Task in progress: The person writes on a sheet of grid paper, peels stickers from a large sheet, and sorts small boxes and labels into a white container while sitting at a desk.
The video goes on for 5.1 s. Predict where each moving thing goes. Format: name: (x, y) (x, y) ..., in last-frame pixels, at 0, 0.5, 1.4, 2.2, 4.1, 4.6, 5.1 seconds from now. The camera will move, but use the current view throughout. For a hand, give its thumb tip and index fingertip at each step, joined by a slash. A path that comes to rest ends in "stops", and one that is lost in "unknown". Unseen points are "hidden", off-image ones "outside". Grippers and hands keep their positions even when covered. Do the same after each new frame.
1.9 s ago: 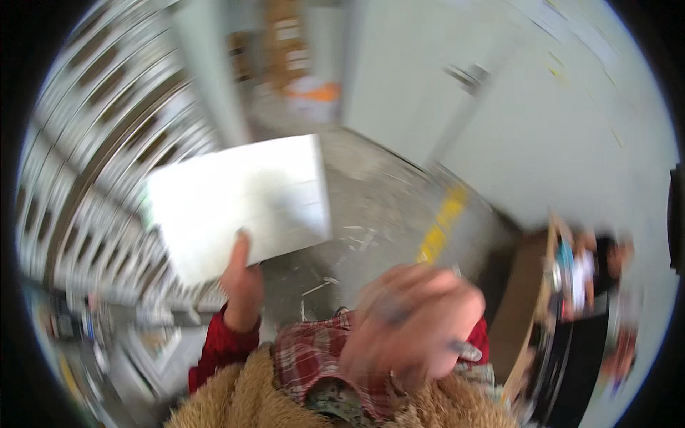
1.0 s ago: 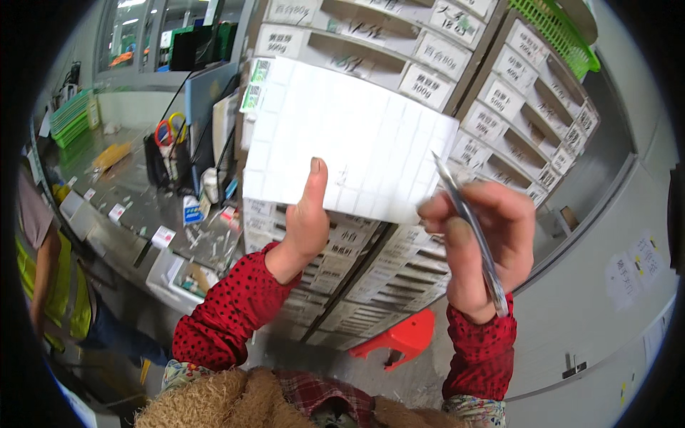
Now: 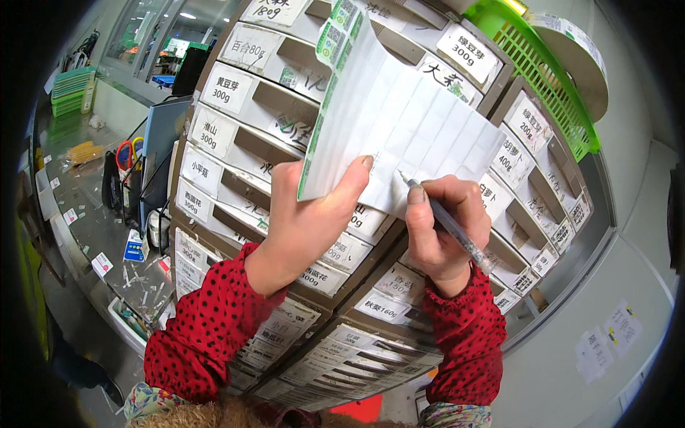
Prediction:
stack of white grid-backed label sheets: (401, 123) (399, 127) (396, 131) (186, 319) (103, 244) (104, 231) (101, 222)
grey pen: (446, 223) (438, 229) (437, 241) (342, 373) (119, 364) (186, 411) outside
left hand: (363, 161)/(363, 176) (363, 170)/(359, 179) (362, 170)/(358, 175) (188, 337)/(169, 296) (98, 265)/(112, 244) (115, 254)/(117, 233) (108, 241)/(113, 221)
right hand: (414, 189)/(427, 192) (409, 192)/(424, 199) (405, 207)/(420, 215) (300, 375)/(344, 324) (101, 367)/(99, 354) (172, 400)/(169, 398) (192, 414)/(187, 412)

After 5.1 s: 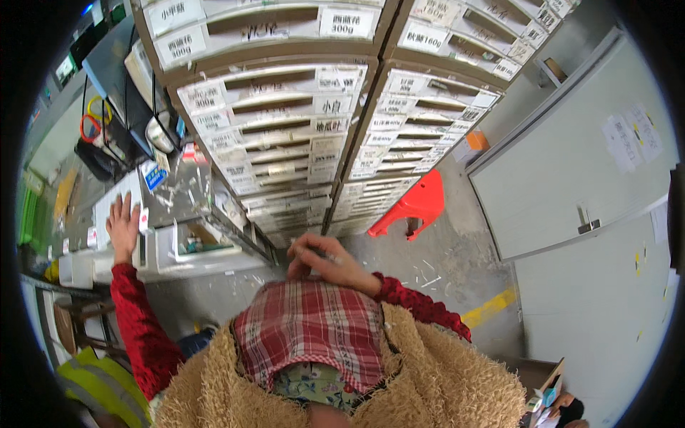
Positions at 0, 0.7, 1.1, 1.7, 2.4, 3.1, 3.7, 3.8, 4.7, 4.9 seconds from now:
grey pen: (319, 254) (401, 169) (438, 219) (426, 207) (427, 213) (427, 218) (428, 215) (430, 214) (495, 259) (515, 267)
white plastic drawer: (383, 174) (390, 165) (408, 195) stops
large green sticker sheet: hidden hidden (420, 176) (421, 185) (418, 182) (414, 188) (412, 184) (413, 183) (478, 218) (515, 231)
left hand: (135, 211)/(125, 195) (357, 201)/(355, 197) (378, 222)/(374, 206) (401, 227)/(403, 190) (406, 214)/(406, 194) (405, 219)/(396, 186) (401, 199)/(389, 174) (401, 200)/(389, 175) (398, 206)/(400, 178) (382, 211)/(387, 185)
right hand: (297, 251)/(293, 255) (402, 156)/(400, 161) (423, 213)/(423, 222) (433, 217)/(428, 198) (471, 221)/(461, 208) (433, 213)/(434, 210) (435, 207)/(435, 205) (437, 208)/(437, 204) (504, 258)/(506, 249) (523, 266)/(527, 259)

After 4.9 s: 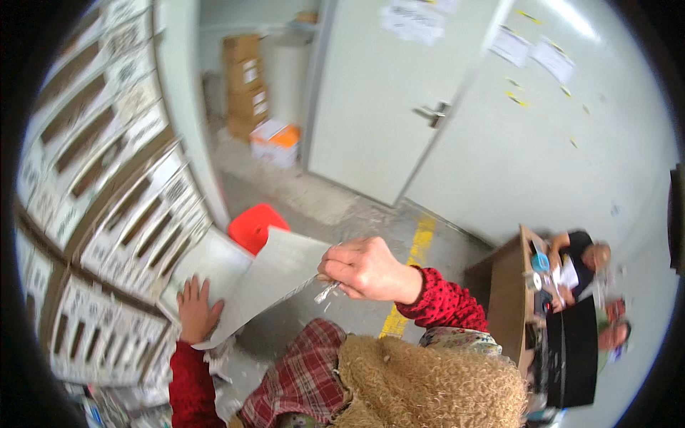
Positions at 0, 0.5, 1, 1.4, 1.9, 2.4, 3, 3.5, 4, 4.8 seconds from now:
grey pen: (327, 290) (425, 276) (483, 227) (491, 178) (531, 125) (551, 116) (535, 125) (532, 141) (530, 155) (526, 161)
large green sticker sheet: (273, 278) (371, 243) (462, 193) (485, 154) (520, 101) (527, 88) (530, 101) (531, 123) (532, 143) (506, 154)
left hand: (219, 303)/(205, 280) (207, 251)/(194, 212) (509, 161)/(529, 131) (485, 118)/(493, 98) (461, 82)/(465, 66) (456, 73)/(458, 59) (462, 74)/(464, 60) (500, 82)/(505, 68) (538, 104)/(545, 91) (472, 152)/(474, 157)
right hand: (339, 277)/(335, 271) (436, 269)/(432, 259) (488, 224)/(489, 216) (497, 178)/(498, 170) (534, 121)/(538, 107) (539, 112)/(540, 106) (538, 128)/(535, 112) (539, 145)/(536, 129) (535, 158)/(532, 142) (526, 159)/(527, 148)

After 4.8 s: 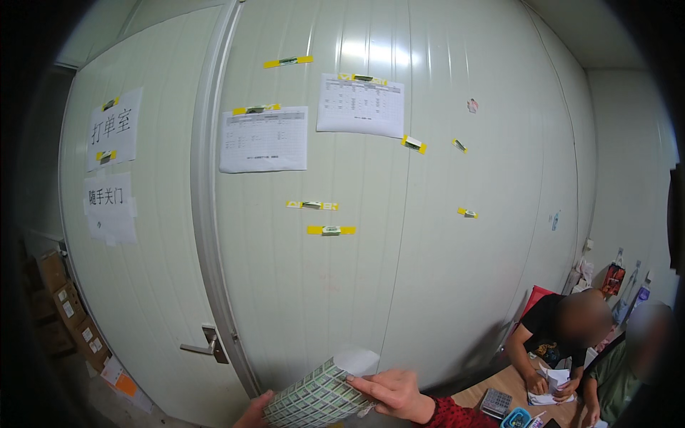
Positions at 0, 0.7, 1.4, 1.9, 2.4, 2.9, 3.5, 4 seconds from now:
grey pen: (366, 409) (363, 386) (358, 366) (279, 369) (188, 343) (137, 320) (125, 315) (107, 310)
large green sticker sheet: (319, 396) (290, 380) (276, 373) outside outside outside hidden hidden
left hand: (270, 393)/(284, 393) (244, 380)/(233, 353) (210, 363)/(185, 332) unknown
right hand: (370, 391)/(355, 378) (347, 389)/(344, 381) (335, 371)/(335, 370) (261, 398)/(251, 388) (177, 384)/(155, 373) (130, 369)/(83, 317) (118, 362)/(93, 347) (105, 363)/(72, 340)

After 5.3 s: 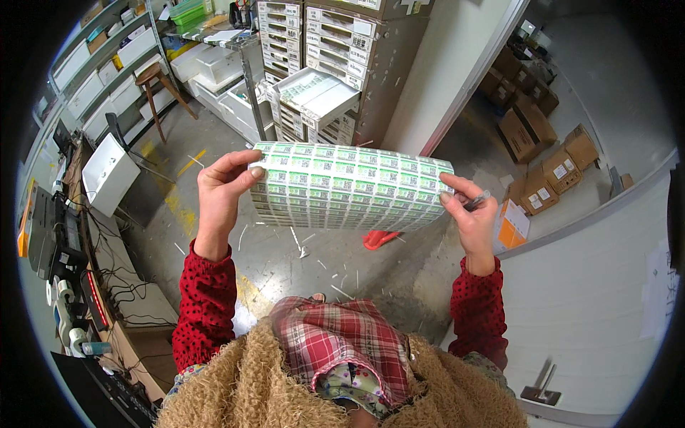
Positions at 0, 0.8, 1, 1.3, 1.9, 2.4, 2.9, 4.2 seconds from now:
grey pen: (476, 201) (431, 238) (411, 252) hidden hidden hidden (280, 213) (319, 134)
large green sticker sheet: (351, 187) (334, 225) (356, 254) (336, 268) (253, 282) (224, 262) (211, 279) (309, 200)
left hand: (260, 171)/(257, 153) (320, 218)/(321, 205) (352, 234)/(350, 224) (320, 240)/(307, 227) (206, 247)/(201, 244) (181, 260)/(183, 256) (173, 240)/(182, 234) (287, 168)/(291, 161)
right hand: (440, 198)/(442, 179) (413, 229)/(415, 221) (401, 241)/(400, 233) (406, 239)/(405, 236) (358, 204)/(350, 197) (289, 207)/(286, 203) (258, 214)/(239, 201) (331, 133)/(328, 125)

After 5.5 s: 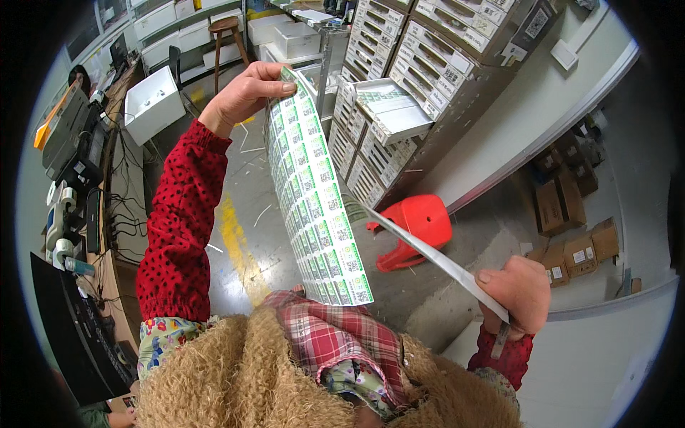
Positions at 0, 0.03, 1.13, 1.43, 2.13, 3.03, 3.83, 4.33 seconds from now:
grey pen: (501, 338) (502, 340) (485, 241) (449, 238) (436, 294) (359, 247) (349, 277) (356, 196)
large green sticker sheet: (321, 198) (320, 198) (322, 224) (349, 235) (353, 261) (357, 277) (344, 271) (335, 232)
left hand: (291, 88)/(303, 88) (291, 89)/(303, 88) (289, 132)/(286, 130) (275, 285)/(275, 275) (316, 222)/(325, 223) (335, 248)/(334, 244) (325, 237)/(331, 236) (337, 220)/(344, 214)
right hand: (476, 301)/(480, 276) (477, 303)/(480, 278) (447, 234)/(441, 226) (412, 230)/(403, 223) (419, 298)/(412, 289) (353, 251)/(358, 250) (350, 259)/(351, 254) (355, 204)/(346, 186)

